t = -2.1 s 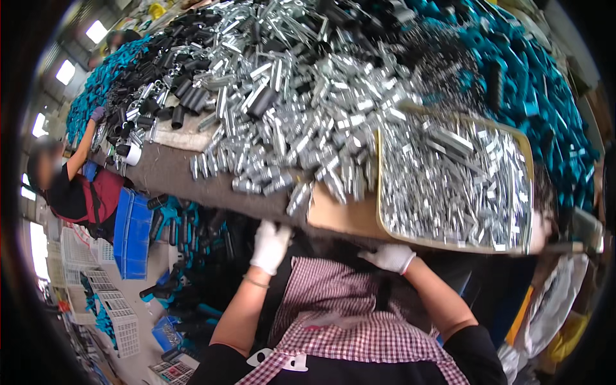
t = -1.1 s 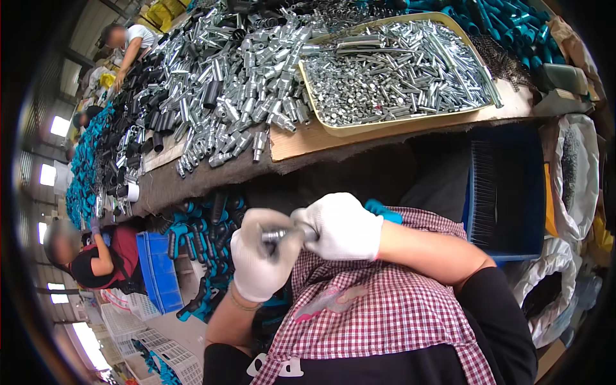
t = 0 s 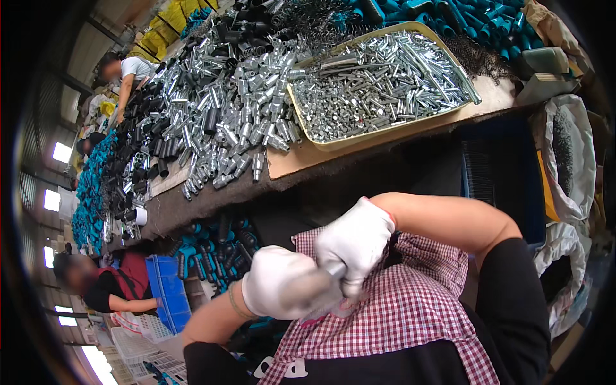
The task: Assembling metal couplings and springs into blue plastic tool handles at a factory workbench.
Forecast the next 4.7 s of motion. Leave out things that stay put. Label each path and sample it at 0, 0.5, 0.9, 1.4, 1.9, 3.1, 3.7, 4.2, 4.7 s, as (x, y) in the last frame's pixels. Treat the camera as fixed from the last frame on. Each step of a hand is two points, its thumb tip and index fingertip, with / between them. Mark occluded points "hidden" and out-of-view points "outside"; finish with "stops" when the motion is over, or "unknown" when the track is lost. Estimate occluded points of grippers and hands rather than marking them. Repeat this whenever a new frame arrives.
assembled blue and black pistol-grip tool handle: (339, 265) (387, 203) (334, 209) (344, 228) (328, 224) (363, 215) hidden hidden (314, 216)
silver threaded coupling: (316, 292) (293, 261) (286, 192) (314, 155) hidden hidden hidden hidden hidden
left hand: (327, 290)/(334, 276) (317, 254)/(308, 249) (258, 206)/(268, 191) (335, 252)/(310, 216) (307, 255)/(302, 226) (356, 220)/(346, 204) (356, 211)/(350, 208) (355, 212)/(353, 210) (313, 235)/(302, 211)
right hand: (352, 296)/(358, 277) (325, 265)/(331, 256) (300, 228)/(313, 218) (297, 194)/(300, 197) (384, 151)/(361, 167) (318, 197)/(316, 193) (358, 193)/(357, 185) (360, 194)/(359, 189) (375, 172)/(370, 169)

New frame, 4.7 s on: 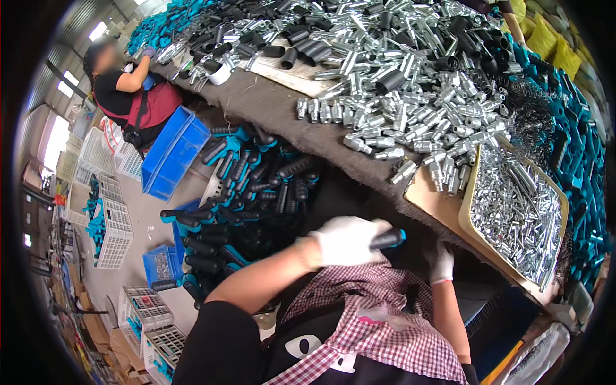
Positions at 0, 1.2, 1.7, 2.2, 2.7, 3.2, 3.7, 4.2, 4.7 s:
assembled blue and black pistol-grip tool handle: (385, 239) (211, 121) (229, 132) (243, 140) hidden hidden hidden hidden hidden
slotted silver metal tube: hidden hidden hidden hidden hidden hidden (405, 240) (405, 266) (407, 271)
short wide coil spring: hidden hidden hidden hidden hidden hidden (434, 242) (441, 278) (409, 269)
left hand: (376, 257)/(383, 227) (199, 132)/(189, 116) (227, 135)/(216, 125) (241, 131)/(237, 122) (354, 69)/(343, 55) (361, 73)/(357, 63) (411, 237)/(423, 226) (414, 288)/(409, 268) (420, 301)/(413, 273)
right hand: (435, 241)/(433, 234) (425, 255)/(420, 252) (425, 256)/(422, 253) (414, 257)/(412, 253) (396, 248)/(386, 240) (386, 247)/(376, 238) (446, 242)/(446, 232) (453, 280)/(448, 265) (536, 167)/(540, 170)

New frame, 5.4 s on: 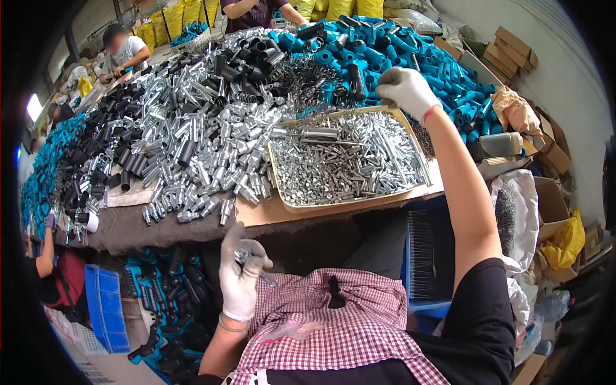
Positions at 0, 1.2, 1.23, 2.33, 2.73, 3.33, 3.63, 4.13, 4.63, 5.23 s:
slotted silver metal tube: (252, 267) (317, 284) (317, 283) (299, 276) (293, 283) (295, 278) (278, 257) (255, 261) (264, 280) (278, 285)
short wide coil spring: hidden (336, 281) (338, 279) (318, 267) (311, 272) (313, 265) (290, 234) (265, 238) (287, 263) (304, 270)
thin metal plunger rod: hidden hidden hidden hidden hidden (415, 257) (308, 266) (289, 273) (331, 244) (311, 267)
left hand: (259, 261)/(242, 226) (315, 292)/(317, 278) (315, 290)/(316, 277) (294, 285)/(291, 275) (288, 291)/(286, 281) (292, 289)/(292, 278) (288, 280)/(269, 257) (253, 275)/(249, 260) (269, 292)/(259, 274) (283, 295)/(278, 279)
right hand: (377, 87)/(378, 84) (354, 261)/(345, 265) (368, 250)/(361, 251) (412, 299)/(411, 299) (410, 298)/(412, 298) (410, 271)/(408, 267) (315, 269)/(312, 264) (289, 278)/(286, 271) (340, 243)/(341, 239) (303, 273)/(309, 264)

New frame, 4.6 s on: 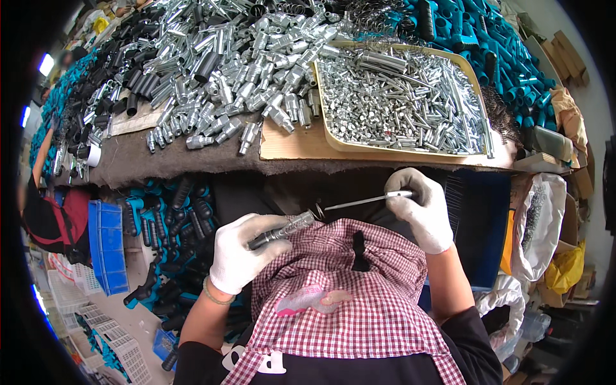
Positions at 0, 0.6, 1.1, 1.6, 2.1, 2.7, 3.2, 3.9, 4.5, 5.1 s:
slotted silver metal tube: (284, 230) (301, 239) (303, 234) (308, 227) (290, 207) (293, 211) (308, 223) (289, 242) hidden hidden
short wide coil spring: (317, 212) (337, 226) (329, 215) (323, 205) (317, 197) (322, 199) (342, 211) hidden hidden hidden
thin metal plunger rod: (375, 198) (347, 223) (348, 214) (335, 217) hidden hidden hidden hidden hidden hidden
blue plastic handle housing: hidden hidden hidden hidden hidden (502, 68) (521, 130) (334, 234) (331, 241) (323, 227)
left hand: (288, 245)/(280, 221) (305, 252)/(303, 231) (310, 247)/(305, 224) (315, 237)/(312, 218) (281, 221)/(280, 208) (290, 225)/(285, 212) (300, 236)/(301, 218) (315, 256)/(310, 225) (340, 263)/(341, 226) (320, 251)/(315, 216)
right hand: (388, 200)/(388, 195) (338, 231)/(343, 219) (369, 198)/(343, 190) (348, 200)/(313, 198) (515, 82)/(506, 76) (513, 68)/(518, 70) (510, 137)/(510, 133) (347, 250)/(344, 219) (334, 248)/(323, 211) (376, 97)/(377, 92)

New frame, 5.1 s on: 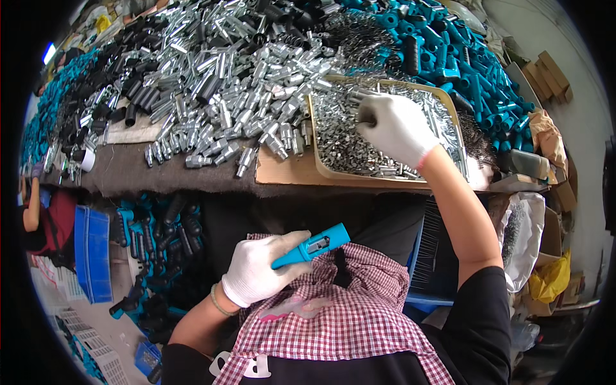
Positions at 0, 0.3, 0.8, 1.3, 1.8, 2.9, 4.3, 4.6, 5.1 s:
blue plastic handle housing: (312, 246) (297, 251) (292, 250) (290, 257) (301, 258) (302, 235) (305, 215) (295, 203) (287, 197)
small steel pin: (363, 120) (309, 245) (305, 246) hidden hidden hidden hidden hidden hidden
short steel locking pin: hidden hidden hidden hidden hidden hidden (371, 132) (318, 192) (284, 207)
left hand: (309, 268)/(305, 236) (302, 266)/(298, 238) (294, 264)/(292, 245) (301, 266)/(296, 250) (301, 274)/(301, 248) (300, 251)/(302, 204) (297, 239)/(290, 210) (284, 221)/(288, 200) (280, 228)/(273, 198)
right hand: (363, 130)/(364, 126) (322, 243)/(318, 234) (318, 248)/(319, 239) (315, 260)/(317, 252) (313, 268)/(315, 256) (316, 224)/(317, 214) (372, 133)/(374, 129) (324, 190)/(328, 184) (284, 212)/(307, 200)

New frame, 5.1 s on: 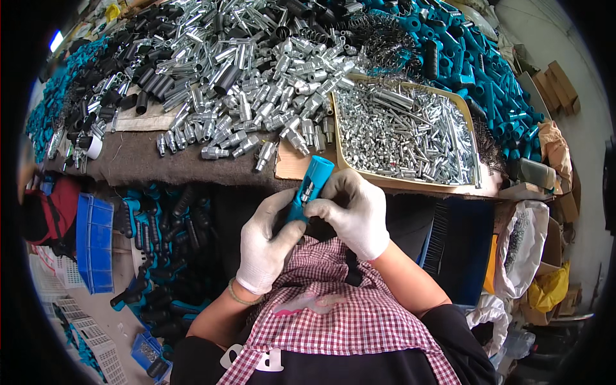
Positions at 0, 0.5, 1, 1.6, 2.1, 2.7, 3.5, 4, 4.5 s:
slotted silver metal tube: (279, 254) (267, 253) (224, 241) (288, 273) (322, 274) hidden hidden hidden hidden
blue plastic handle housing: (308, 193) (272, 187) (211, 180) (325, 223) (341, 219) (360, 229) (369, 224) (340, 197) (353, 195)
black grip sleeve: (227, 79) (227, 79) (234, 85) (351, 160) (350, 197) (358, 233) (367, 227) (338, 201) (351, 199)
long narrow dark spring: hidden hidden hidden hidden hidden hidden hidden (399, 186) (369, 182)
left hand: (300, 223)/(294, 192) (256, 213)/(270, 187) (194, 196)/(216, 181) (311, 238)/(318, 219) (327, 224)/(337, 218) (376, 250)/(355, 213) (388, 247)/(356, 210) (357, 225)/(333, 180) (372, 225)/(339, 176)
right hand: (305, 207)/(328, 196) (260, 202)/(274, 161) (243, 78)/(235, 70) (368, 169)/(343, 140) (370, 200)/(361, 155) (489, 168)/(493, 162) (504, 146)/(501, 143) (414, 190)/(412, 176) (444, 83)/(443, 75)

